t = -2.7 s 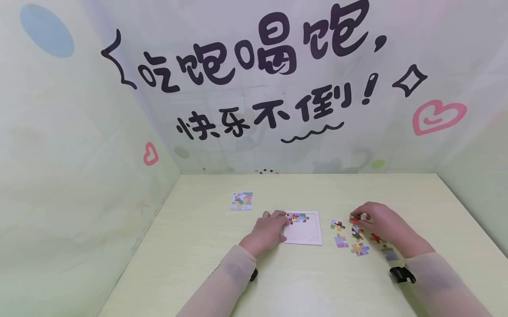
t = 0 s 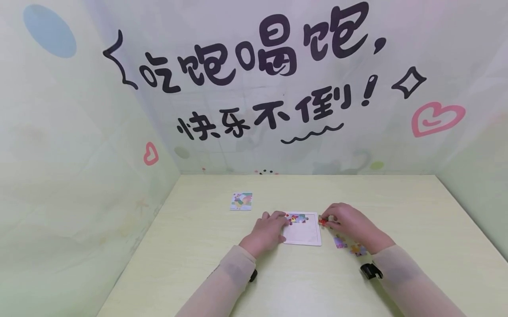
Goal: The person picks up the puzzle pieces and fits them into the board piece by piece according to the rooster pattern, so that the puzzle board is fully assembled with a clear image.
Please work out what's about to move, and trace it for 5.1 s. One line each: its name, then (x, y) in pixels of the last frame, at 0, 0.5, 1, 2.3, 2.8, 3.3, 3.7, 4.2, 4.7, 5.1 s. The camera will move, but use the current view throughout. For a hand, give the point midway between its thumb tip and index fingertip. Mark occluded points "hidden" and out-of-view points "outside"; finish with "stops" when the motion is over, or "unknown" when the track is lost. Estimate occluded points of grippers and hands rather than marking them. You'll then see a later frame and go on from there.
red and green puzzle piece: (324, 223) (319, 221) (316, 220) (311, 220) stops
right hand: (325, 225) (322, 224) (319, 223) (313, 223) (314, 223) (313, 224) (313, 223) (313, 223) (318, 222) (324, 223)

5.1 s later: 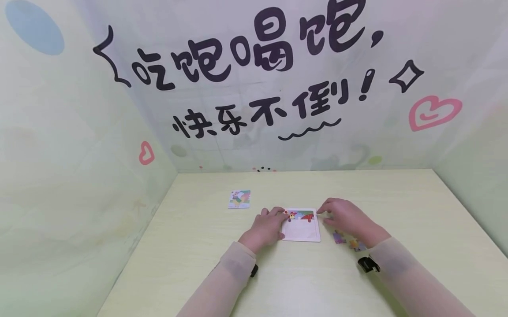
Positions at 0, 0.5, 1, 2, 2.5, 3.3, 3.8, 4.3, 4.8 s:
light green and yellow puzzle piece: hidden (334, 220) (334, 220) (335, 221) (334, 221) (329, 220) (326, 220) (324, 218) (319, 219)
right hand: (323, 219) (329, 220) (335, 222) (336, 226) (336, 226) (331, 224) (329, 226) (329, 223) (324, 221)

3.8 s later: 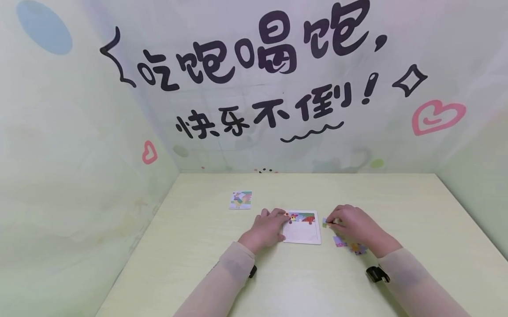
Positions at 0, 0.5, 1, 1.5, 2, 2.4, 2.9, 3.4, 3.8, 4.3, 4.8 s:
light green and yellow puzzle piece: (327, 223) (325, 220) (321, 222) (311, 222) (299, 225) (295, 225) (291, 224) stops
right hand: (330, 228) (330, 225) (325, 224) (314, 225) (303, 228) (299, 228) stops

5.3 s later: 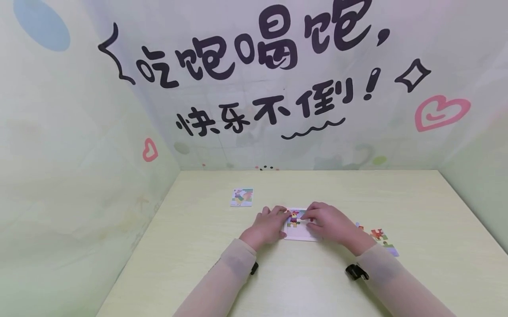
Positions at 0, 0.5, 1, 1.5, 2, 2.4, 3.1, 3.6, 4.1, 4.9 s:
right hand: (307, 224) (315, 223) (323, 222) (326, 222) (334, 220) (341, 220) (348, 221) (357, 223) (360, 232) (360, 232)

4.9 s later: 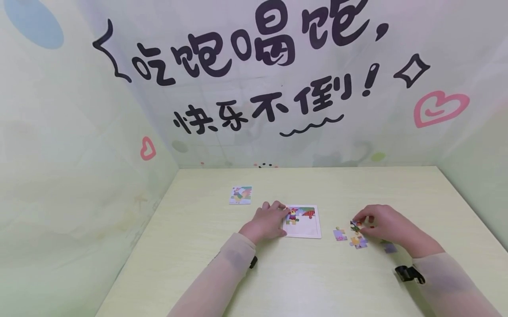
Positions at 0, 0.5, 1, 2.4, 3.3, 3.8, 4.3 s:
dark green and purple puzzle piece: (355, 226) (354, 226) (352, 225) (336, 220) (324, 222) (317, 222) (307, 221)
right hand: (359, 229) (359, 229) (358, 228) (341, 225) (330, 225) (323, 226) (312, 225)

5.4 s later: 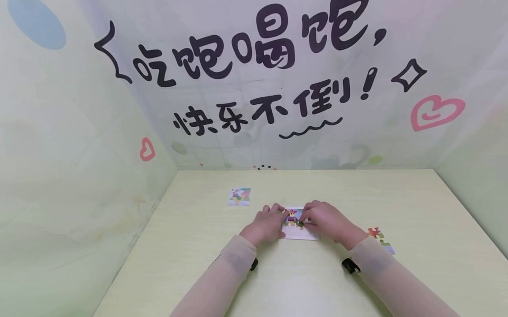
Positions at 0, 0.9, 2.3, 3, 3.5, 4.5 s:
right hand: (304, 227) (304, 226) (316, 225) (329, 223) (334, 222) (347, 224)

